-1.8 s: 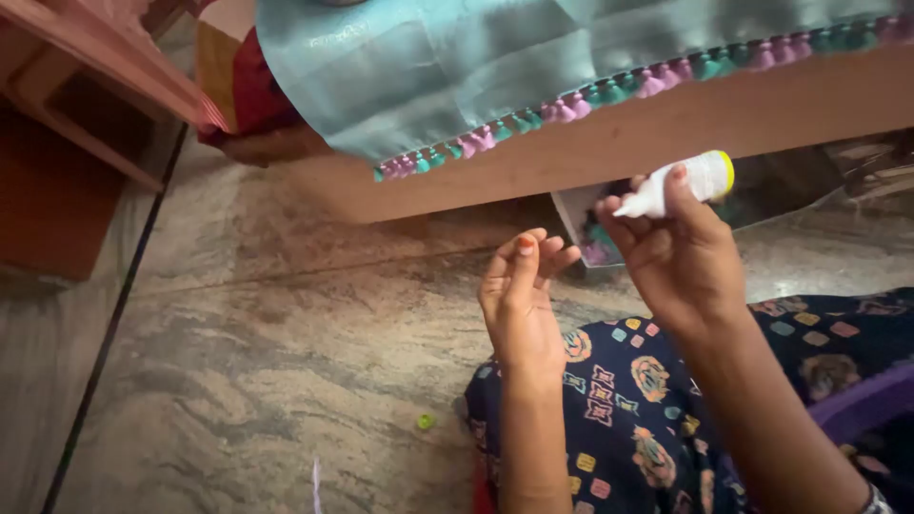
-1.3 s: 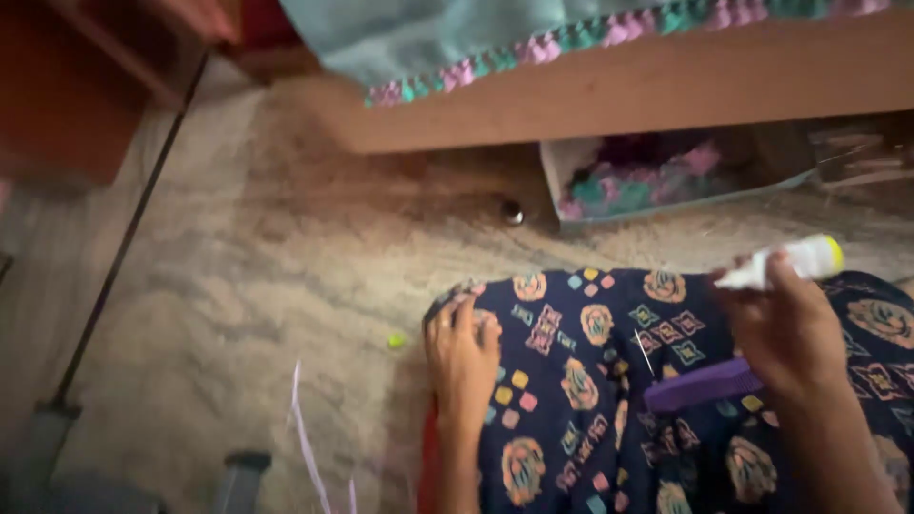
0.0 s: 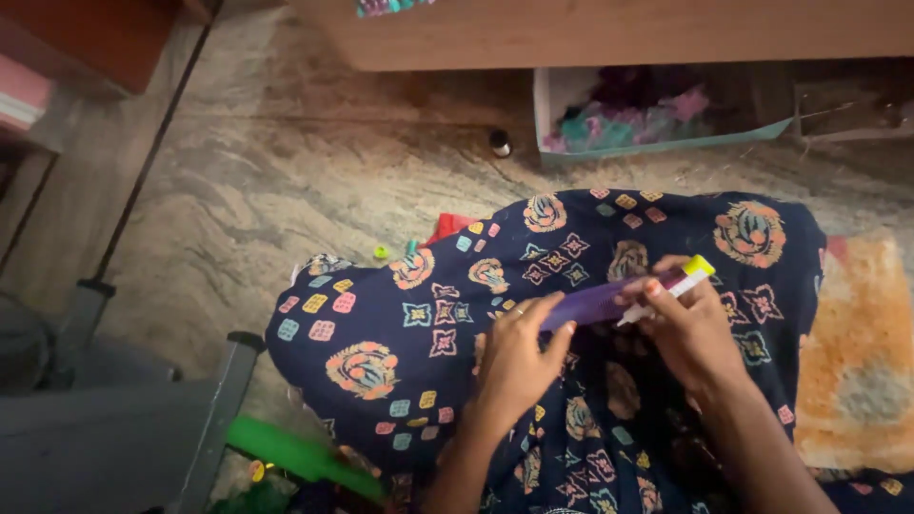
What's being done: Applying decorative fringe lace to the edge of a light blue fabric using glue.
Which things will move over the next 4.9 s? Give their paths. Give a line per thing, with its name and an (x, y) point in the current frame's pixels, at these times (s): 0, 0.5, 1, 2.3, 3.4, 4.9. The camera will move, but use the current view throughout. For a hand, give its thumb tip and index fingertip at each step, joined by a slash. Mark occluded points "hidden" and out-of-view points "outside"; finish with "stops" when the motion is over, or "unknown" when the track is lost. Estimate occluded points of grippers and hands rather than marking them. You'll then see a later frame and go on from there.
glue bottle with yellow base: (668, 290) outside outside (555, 227) (556, 217) (487, 113)
purple comb: (591, 304) (644, 312) (625, 313) (507, 267) stops
light blue fabric with tassel fringe: (388, 6) (388, 6) (388, 6) (388, 6) (388, 6) outside
left hand: (570, 322)/(560, 293) (635, 360)/(628, 329) (651, 369)/(656, 322) (483, 238)/(491, 237) (443, 200)/(463, 215) (384, 117)/(366, 95)
right hand: (651, 283)/(655, 268) (895, 257)/outside (910, 336)/outside (553, 222)/(558, 222) (563, 210)/(574, 195) (459, 114)/(462, 104)

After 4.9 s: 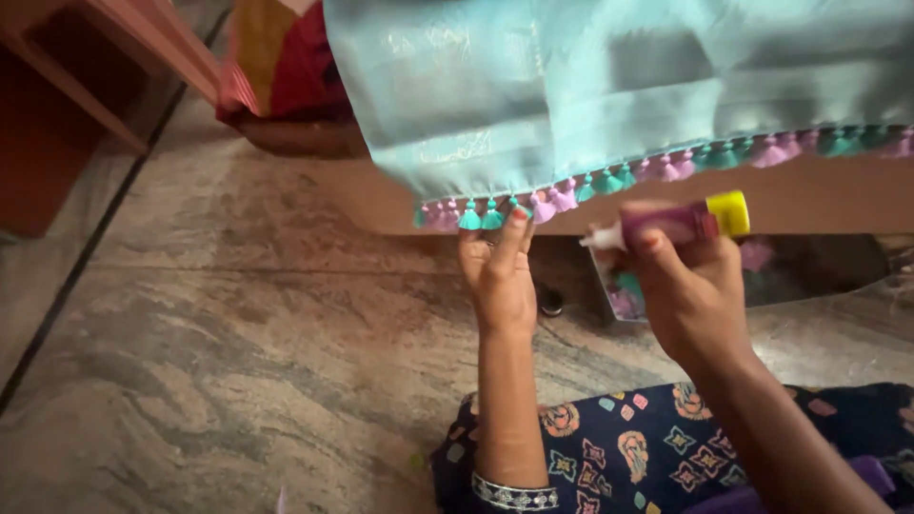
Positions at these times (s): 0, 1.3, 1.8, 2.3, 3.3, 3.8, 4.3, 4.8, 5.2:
glue bottle with yellow base: (674, 224) (614, 167) (637, 165) (626, 171) (674, 154) (639, 175) (658, 169) (621, 180) (643, 172)
left hand: (516, 220)/(490, 196) (538, 199)/(512, 176) (534, 202)/(520, 179) (552, 199)/(505, 169) (556, 194)/(536, 166) (563, 201)/(544, 178) stops
right hand: (645, 227)/(627, 211) (576, 178)/(574, 164) (604, 168)/(597, 153) (592, 180)/(591, 165) (669, 155)/(644, 150) (598, 186)/(597, 166) (611, 180)/(611, 164) (581, 190)/(585, 169) (602, 180)/(609, 162)

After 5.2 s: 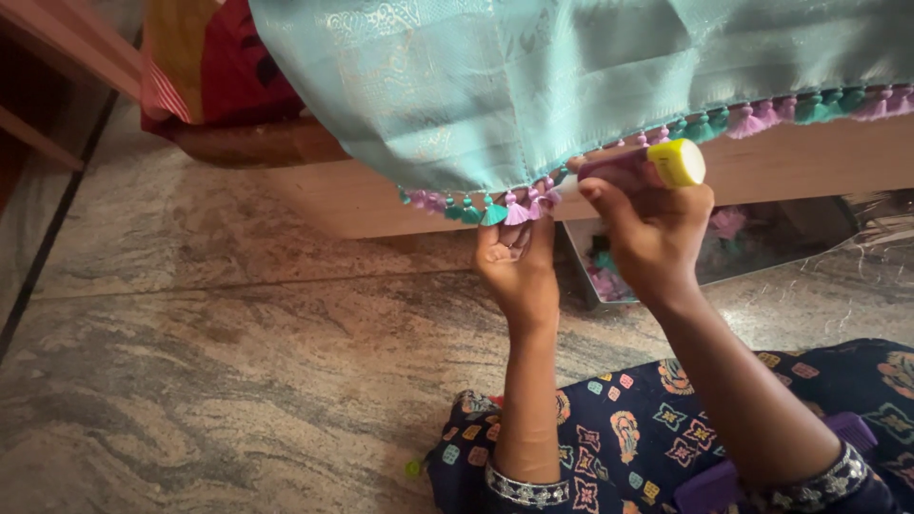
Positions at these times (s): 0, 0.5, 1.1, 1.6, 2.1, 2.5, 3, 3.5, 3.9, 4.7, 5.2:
glue bottle with yellow base: (633, 171) (621, 175) (756, 166) (704, 172) (686, 177) (708, 173) (674, 180) (683, 162) (641, 167) (768, 141) (819, 146)
light blue fabric with tassel fringe: (564, 83) (562, 79) (589, 77) (588, 81) (578, 86) (577, 83) (581, 86) (578, 85) (570, 86) (580, 81) (615, 79)
left hand: (544, 207)/(526, 185) (539, 208)/(519, 188) (520, 223)/(515, 180) (585, 210)/(579, 189) (587, 210)/(580, 184) (584, 209)/(579, 182) (588, 212)/(583, 184) (555, 214)/(552, 182) (567, 210)/(568, 186) (582, 215)/(583, 204) (661, 186)/(652, 171)
right hand: (590, 183)/(595, 163) (579, 186)/(584, 169) (712, 173)/(717, 152) (653, 187)/(649, 168) (641, 189)/(637, 179) (655, 183)/(655, 168) (624, 191)/(622, 177) (630, 175)/(627, 164) (598, 184)/(590, 173) (725, 159)/(700, 149) (770, 156)/(754, 140)

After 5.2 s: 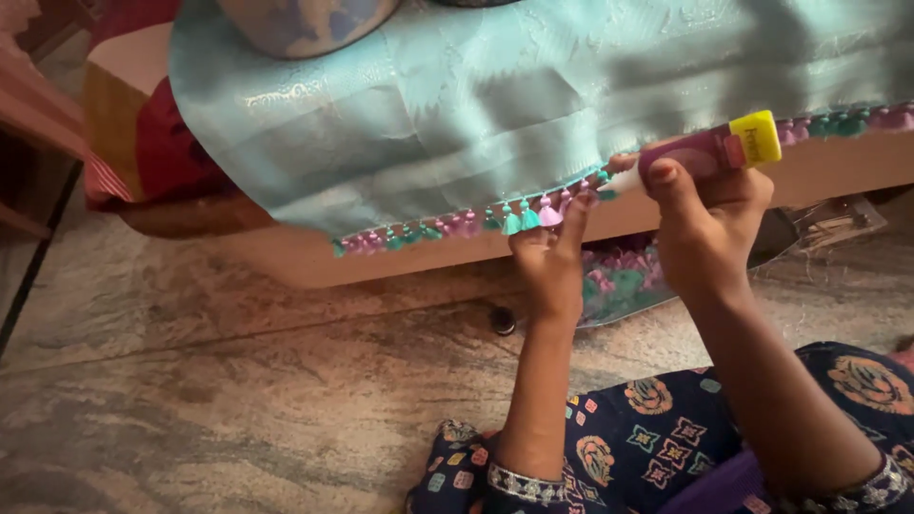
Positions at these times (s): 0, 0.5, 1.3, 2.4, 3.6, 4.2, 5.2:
glue bottle with yellow base: (697, 154) (705, 163) (705, 169) (676, 173) (677, 170) (785, 150) (911, 156)
light blue fabric with tassel fringe: (528, 103) (534, 99) (529, 99) (529, 98) (528, 94) (620, 69) (763, 11)
left hand: (581, 197)/(573, 183) (585, 204)/(589, 188) (584, 205)/(585, 188) (581, 201)/(586, 191) (545, 218)/(541, 201) (519, 220)/(541, 178) (478, 215)/(511, 184)
right hand: (657, 166)/(646, 152) (658, 174)/(655, 162) (652, 177)/(653, 165) (620, 185)/(627, 167) (626, 183)/(637, 156) (751, 160)/(737, 158) (876, 174)/(839, 184)

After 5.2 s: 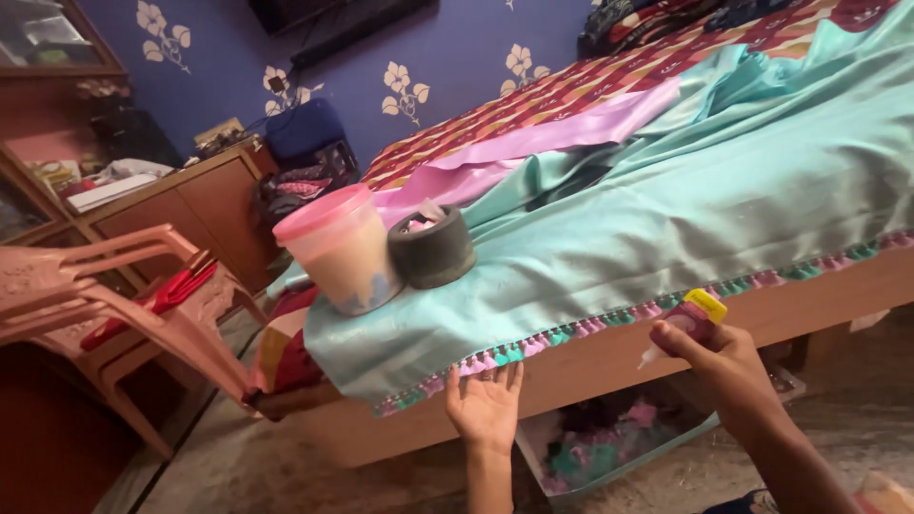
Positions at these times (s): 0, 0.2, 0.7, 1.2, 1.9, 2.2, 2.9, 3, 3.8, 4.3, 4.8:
glue bottle with yellow base: (685, 321) (678, 331) (634, 350) (584, 342) (536, 320) (536, 324) (552, 319) (551, 321) (539, 329) (569, 322) (585, 327)
light blue fabric with tassel fringe: (600, 250) (596, 247) (525, 282) (480, 304) (472, 303) (475, 295) (472, 297) (474, 297) (480, 295) (484, 296) (487, 297)
left hand: (451, 368)/(475, 349) (447, 365)/(474, 345) (448, 363)/(468, 341) (453, 372)/(481, 347) (466, 369)/(486, 341) (472, 367)/(493, 341) (468, 370)/(487, 339) (468, 370)/(487, 340) (471, 373)/(493, 346) (470, 375)/(486, 346) (472, 378)/(494, 347)
right hand: (667, 332)/(662, 340) (661, 338)/(655, 347) (615, 357)/(610, 360) (564, 350)/(563, 343) (511, 332)/(510, 327) (513, 335)/(512, 329) (527, 329)/(526, 324) (525, 330)/(523, 324) (516, 342)/(516, 330) (544, 331)/(544, 325) (559, 334)/(560, 330)

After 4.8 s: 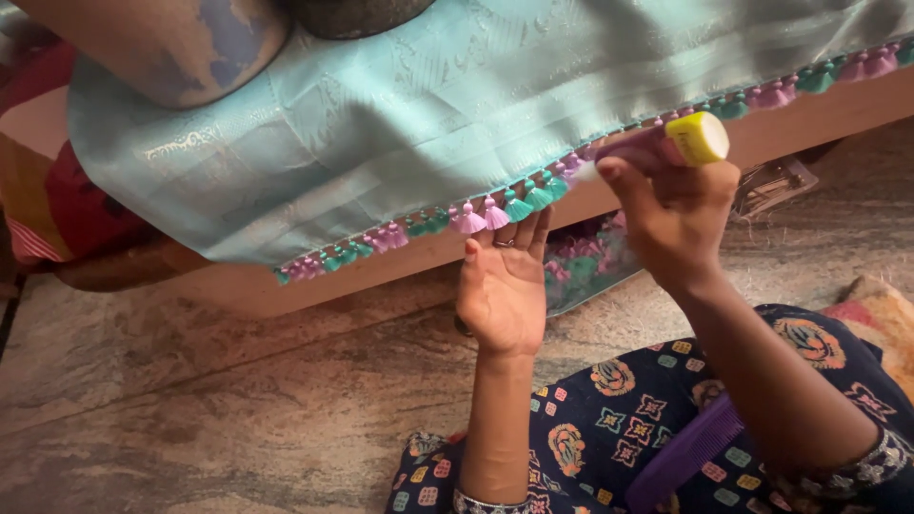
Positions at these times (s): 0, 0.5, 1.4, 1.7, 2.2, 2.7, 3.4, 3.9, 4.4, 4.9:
glue bottle with yellow base: (654, 148) (643, 154) (687, 147) (687, 143) (716, 136) (693, 146) (724, 170) (718, 195) (664, 174) (681, 167)
light blue fabric with tassel fringe: (478, 107) (481, 106) (506, 105) (497, 101) (497, 103) (497, 106) (491, 108) (518, 117) (508, 115) (507, 114)
left hand: (467, 250)/(493, 194) (472, 249)/(494, 192) (588, 196)/(583, 180) (590, 195)/(581, 175) (579, 203)/(568, 187) (584, 205)/(573, 191) (577, 208)/(566, 195) (589, 213)/(581, 209) (581, 218)/(576, 204) (564, 212)/(556, 192)
right hand: (606, 163)/(605, 156) (593, 165)/(597, 154) (636, 160)/(635, 150) (638, 159)/(637, 147) (660, 154)/(660, 143) (638, 157)/(642, 153) (663, 171)/(669, 156) (681, 207)/(681, 186) (625, 191)/(623, 185) (635, 183)/(634, 168)

